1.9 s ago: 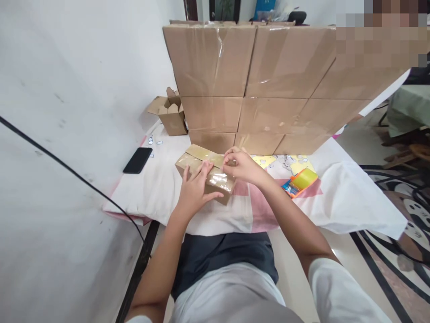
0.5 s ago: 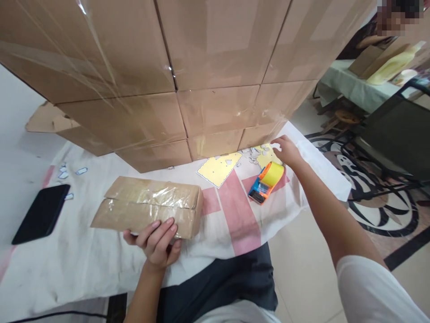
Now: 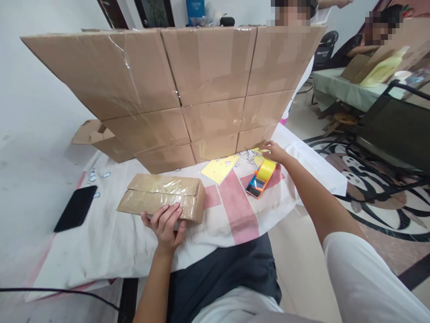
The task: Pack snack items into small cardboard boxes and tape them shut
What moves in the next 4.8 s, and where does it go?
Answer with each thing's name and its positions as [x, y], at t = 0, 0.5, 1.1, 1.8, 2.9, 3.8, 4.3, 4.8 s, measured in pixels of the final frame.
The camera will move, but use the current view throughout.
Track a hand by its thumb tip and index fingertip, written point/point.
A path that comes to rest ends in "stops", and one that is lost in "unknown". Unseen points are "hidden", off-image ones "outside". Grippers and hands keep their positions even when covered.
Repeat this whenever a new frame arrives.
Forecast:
small taped cardboard box: [163, 197] [164, 197] [149, 211] [317, 156] [293, 130] stops
small cardboard box with glossy flaps: [106, 143] [106, 143] [106, 143] [106, 143] [106, 143] [106, 143] [99, 137] [72, 168]
blue and white snack packet: hidden hidden hidden hidden hidden hidden [129, 135] [145, 185]
left hand: [181, 220]/[182, 211] [181, 219]/[182, 211] [105, 203]/[122, 189] [304, 124]/[300, 129] unknown
right hand: [263, 153]/[260, 150] [271, 147]/[276, 146] [192, 218]/[203, 216] [356, 176]/[348, 177] [291, 156]/[300, 148] [120, 178]/[121, 179] [127, 143]/[133, 137] [140, 192]/[146, 180]

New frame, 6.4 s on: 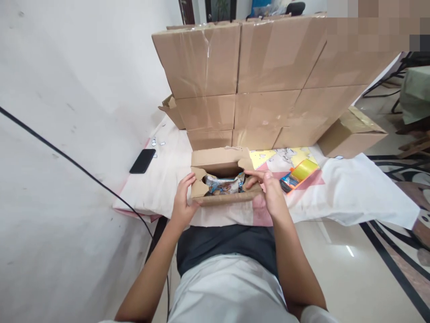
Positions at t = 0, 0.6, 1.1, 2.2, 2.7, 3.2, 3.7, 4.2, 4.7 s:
small cardboard box with glossy flaps: [223, 179] [228, 181] [227, 182] [220, 175] [220, 175] [220, 175] [220, 175] [222, 170] [218, 172]
orange and blue tape dispenser with yellow roll: [300, 176] [300, 176] [300, 176] [302, 179] [357, 262] [294, 186] [291, 182] stops
strip of clear tape: hidden hidden hidden [280, 217] [250, 214] [225, 212] [225, 201] [223, 165] hidden
left hand: [200, 195]/[196, 179] [197, 184]/[188, 163] [224, 196]/[225, 176] [277, 225]/[272, 240] [219, 218]/[218, 227] [224, 208]/[225, 206] [225, 213]/[219, 199] [227, 188]/[231, 174] [227, 192]/[230, 177]
right hand: [270, 170]/[251, 174] [265, 164]/[262, 150] [317, 176]/[320, 178] [355, 181]/[308, 161] [416, 246]/[356, 246] [295, 175]/[306, 178] [233, 197]/[233, 201] [224, 154]/[228, 145] [292, 155]/[289, 152]

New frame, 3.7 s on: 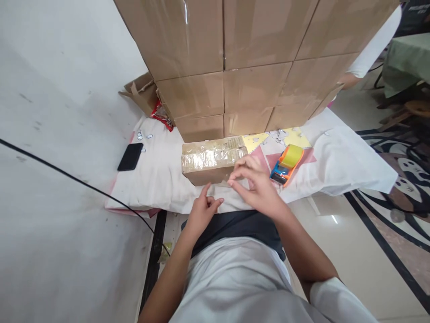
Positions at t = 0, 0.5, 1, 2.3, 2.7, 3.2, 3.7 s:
small cardboard box with glossy flaps: [214, 160] [216, 157] [212, 159] [210, 159] [211, 161] [210, 159] [204, 163]
strip of clear tape: [222, 188] [217, 152] hidden hidden hidden hidden hidden
small white sticker label: hidden hidden hidden hidden [294, 136] [299, 128] [240, 175]
left hand: [223, 199]/[216, 186] [223, 175]/[226, 159] [223, 178]/[225, 163] [224, 179]/[226, 164] [224, 180]/[225, 167] [220, 177]/[222, 165] [206, 180]/[210, 173]
right hand: [230, 181]/[230, 185] [216, 141]/[220, 130] [284, 136]/[281, 133] [292, 138]/[292, 140] [294, 136]/[297, 135] [295, 126]/[303, 128] [239, 175]/[240, 177]

